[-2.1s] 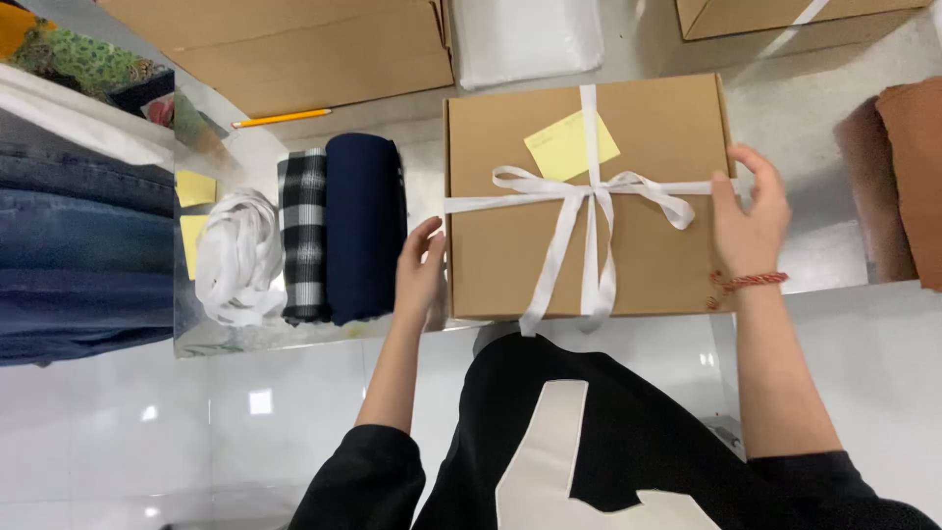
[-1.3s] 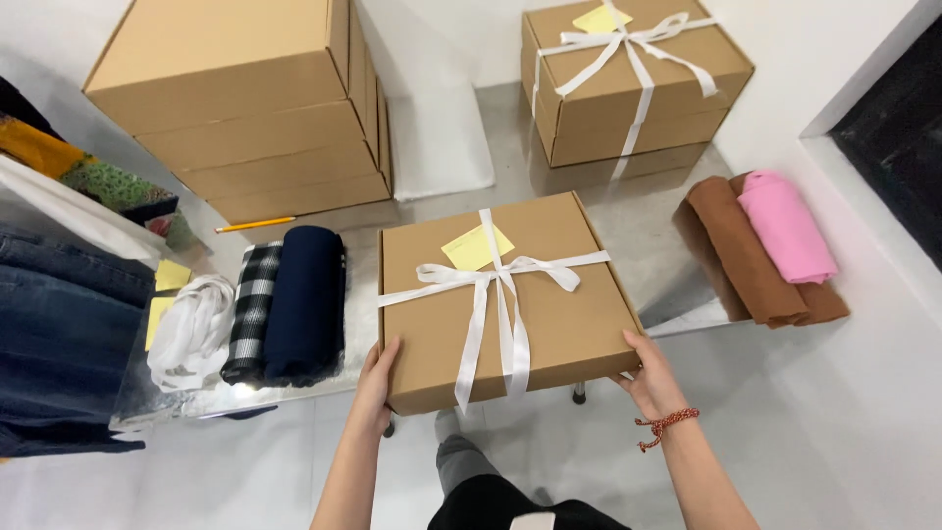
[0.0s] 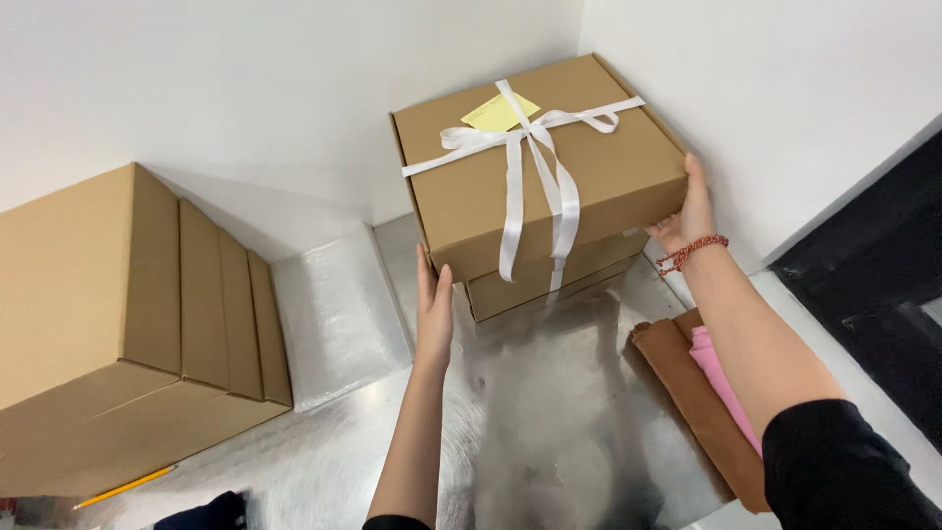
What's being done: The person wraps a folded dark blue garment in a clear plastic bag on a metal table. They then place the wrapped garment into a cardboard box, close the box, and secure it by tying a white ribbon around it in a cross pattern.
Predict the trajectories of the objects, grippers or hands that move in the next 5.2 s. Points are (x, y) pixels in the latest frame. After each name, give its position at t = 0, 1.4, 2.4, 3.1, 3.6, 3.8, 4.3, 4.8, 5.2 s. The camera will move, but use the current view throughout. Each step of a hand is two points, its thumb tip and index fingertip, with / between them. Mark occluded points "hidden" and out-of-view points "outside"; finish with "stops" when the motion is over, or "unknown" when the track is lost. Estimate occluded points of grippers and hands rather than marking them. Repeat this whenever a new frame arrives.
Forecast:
cardboard box with white ribbon and yellow note: (537, 165) (509, 174) (509, 174) hidden hidden hidden hidden hidden hidden
clear plastic bag: hidden hidden (336, 310) (421, 395) (423, 394) (422, 410) (403, 448) (380, 461) (393, 456)
left hand: (446, 262)/(416, 242) (470, 471)/(450, 445) (344, 477)/(333, 449) (390, 469)/(379, 450) (373, 476)/(368, 456) (368, 448)/(354, 437) (322, 515)/(312, 503) outside outside/(364, 514)
right hand: (689, 137)/(670, 177) (486, 464)/(467, 433) (402, 326)/(408, 329) (467, 443)/(467, 419) (437, 442)/(436, 441) (452, 466)/(450, 457) (505, 403)/(505, 398) (384, 384)/(378, 333) (531, 487)/(530, 469)

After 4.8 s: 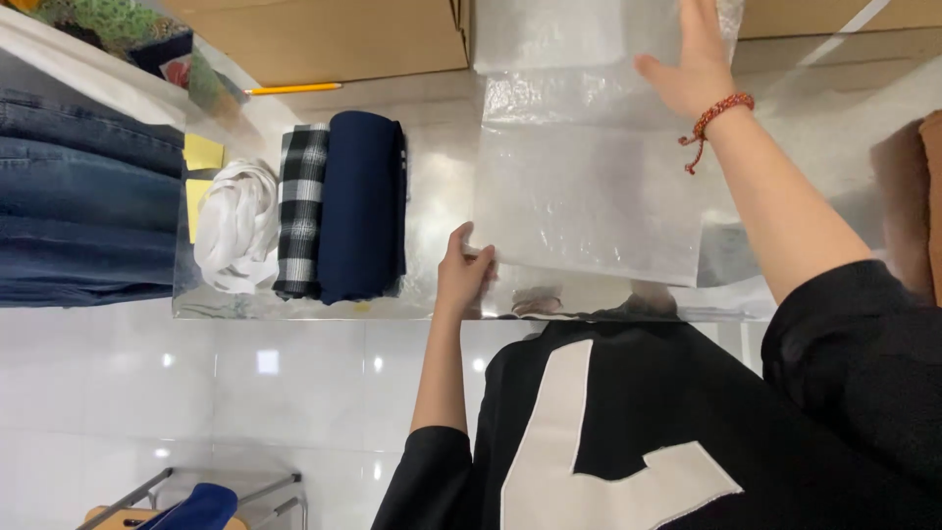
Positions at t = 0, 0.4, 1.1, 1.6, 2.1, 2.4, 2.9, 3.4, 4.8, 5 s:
clear plastic bag: (592, 147) (608, 151) (628, 172) (690, 182) (735, 185) (721, 204) (760, 190) (797, 203) (640, 185) (630, 182)
left hand: (488, 249)/(473, 227) (550, 224)/(546, 198) (683, 304)/(687, 286) (569, 281)/(580, 259) (658, 264)/(660, 223) (698, 263)/(700, 208) (748, 288)/(771, 237) (746, 282)/(779, 236) (434, 200)/(405, 173) (349, 194)/(320, 183)
right hand: (638, 55)/outside (725, 243)/(723, 230) (694, 290)/(690, 294) (787, 267)/(787, 272) (680, 295)/(674, 274) (642, 232)/(649, 176) (623, 189)/(621, 143) (652, 174)/(657, 99) (608, 294)/(610, 266) (646, 294)/(628, 286)

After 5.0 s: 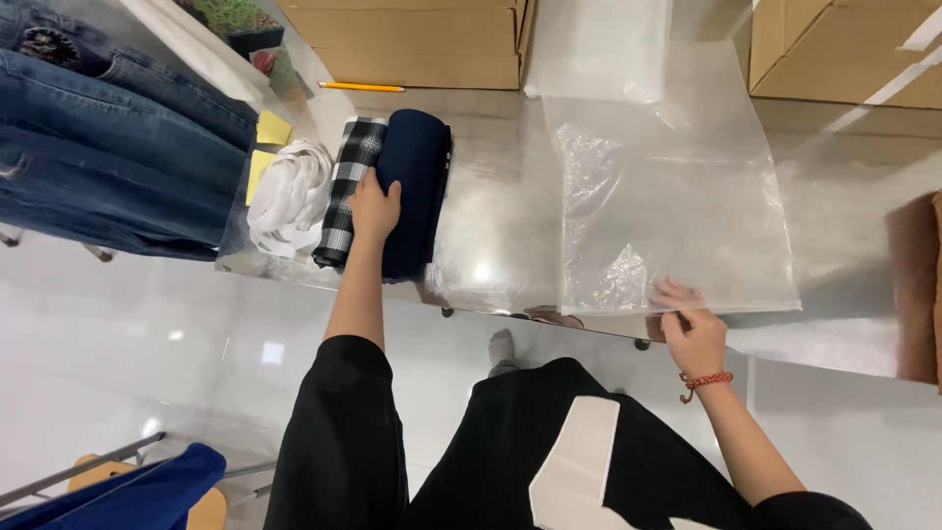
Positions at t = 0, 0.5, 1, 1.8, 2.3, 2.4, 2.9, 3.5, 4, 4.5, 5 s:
clear plastic bag: (665, 191) (667, 190) (741, 239) (741, 239) (690, 196) (692, 196) (698, 209) (724, 216) (763, 234) (713, 194) (689, 225)
rolled dark blue garment: (409, 194) (446, 208) (661, 191) (812, 315) (788, 357) (780, 359) (750, 360) (717, 315) (709, 229) (690, 226) (663, 216)
left hand: (399, 180)/(374, 166) (458, 199)/(415, 198) (660, 178)/(631, 177) (799, 338)/(761, 290) (600, 302)/(607, 288) (604, 309)/(609, 290) (600, 297)/(608, 297) (626, 313)/(674, 267) (660, 345)/(676, 309) (597, 305)/(571, 274) (595, 359)/(567, 316)
right hand: (665, 311)/(648, 300) (686, 295)/(660, 295) (729, 267)/(701, 253) (819, 282)/(805, 261) (782, 355)/(788, 290) (774, 363)/(774, 302) (744, 381)/(733, 314) (729, 285)/(725, 274) (739, 201)/(735, 230) (712, 220)/(699, 230) (681, 208)/(732, 217)

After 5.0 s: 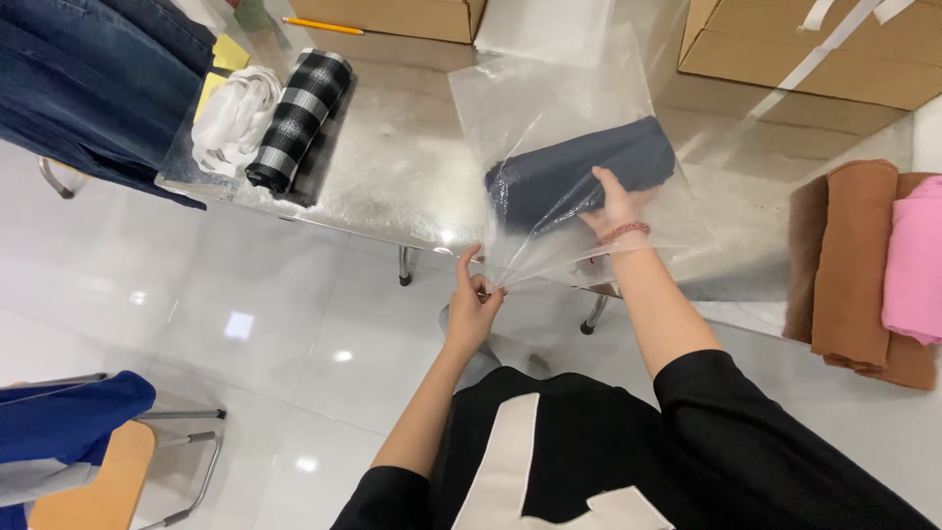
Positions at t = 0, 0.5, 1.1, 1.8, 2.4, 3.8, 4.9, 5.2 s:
clear plastic bag: (577, 162) (570, 167) (567, 168) (544, 161) (528, 187) (521, 179) (529, 197) (525, 199)
rolled dark blue garment: (580, 174) (577, 185) (570, 185) (534, 135) (518, 128) (507, 96) (509, 105) (509, 109)
left hand: (497, 293)/(475, 250) (496, 251)/(468, 232) (511, 250)/(495, 267) (512, 262)/(493, 271) (463, 261)/(438, 259) (478, 263)/(446, 255) (440, 262)/(445, 266) (423, 260)/(411, 260)
right hand: (591, 163)/(643, 183) (578, 229)/(579, 185) (552, 257)/(546, 223) (519, 190)/(513, 170) (551, 187)/(556, 161) (462, 171)/(454, 126) (599, 325)/(592, 309) (640, 232)/(637, 236)

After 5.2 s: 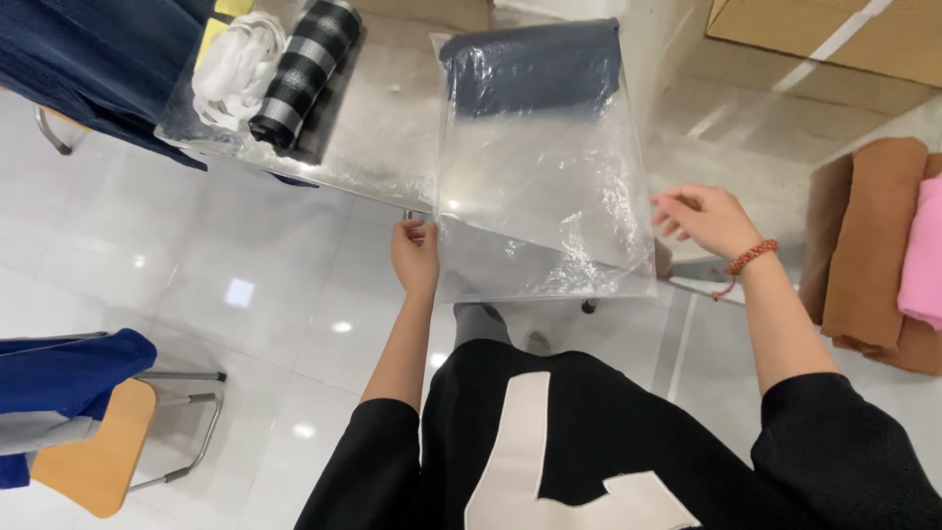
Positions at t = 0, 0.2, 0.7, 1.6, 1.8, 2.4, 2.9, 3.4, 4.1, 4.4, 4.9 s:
clear plastic bag: (542, 165) (539, 163) (533, 161) (539, 149) (540, 143) (535, 140) (541, 136) (538, 144) (548, 150) (548, 152) (555, 157)
left hand: (432, 225)/(420, 225) (439, 176)/(427, 164) (508, 109)/(497, 68) (500, 141)/(494, 112) (498, 136)/(498, 108) (479, 143)/(466, 115) (471, 151)/(461, 124) (472, 223)/(438, 204) (461, 266)/(464, 272) (463, 266)/(470, 267) (476, 274)/(477, 284)
right hand: (660, 203)/(656, 208) (615, 137)/(617, 106) (534, 95)/(542, 60) (550, 132)/(556, 102) (498, 127)/(501, 107) (608, 123)/(625, 103) (525, 198)/(535, 167) (630, 239)/(654, 225) (642, 263)/(658, 259) (607, 275)/(614, 285) (491, 264)/(494, 290)

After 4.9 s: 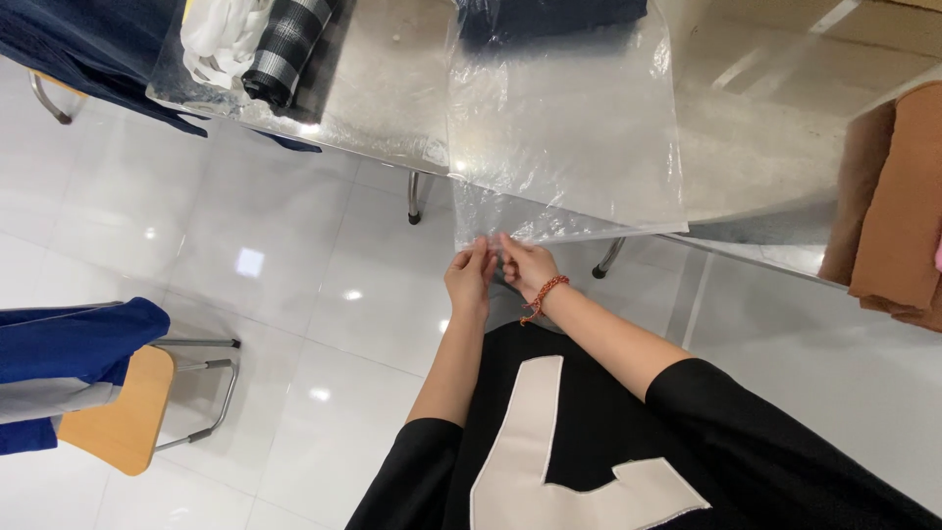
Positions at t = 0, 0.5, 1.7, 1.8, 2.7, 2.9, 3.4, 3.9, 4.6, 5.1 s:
clear plastic bag: (567, 110) (555, 117) (539, 87) (538, 75) outside outside (525, 50) (524, 61) (523, 61) (514, 31)
rolled dark blue garment: (552, 18) (552, 18) (552, 18) (552, 18) (552, 18) (552, 18) (552, 18) (552, 18) (552, 18) (544, 57)
left hand: (483, 238)/(484, 249) (451, 240)/(463, 245) (431, 100)/(432, 101) (425, 86)/(427, 89) outside outside (415, 77)/(414, 85) (412, 92)/(405, 103) (414, 92)/(398, 111) (476, 12)/outside
right hand: (499, 227)/(502, 254) (649, 229)/(642, 243) (636, 104)/(643, 113) (642, 96)/(648, 103) outside (676, 23)/(670, 31) (616, 119)/(618, 133) (609, 158)/(615, 163) (603, 124)/(611, 134) (596, 114)/(657, 69)

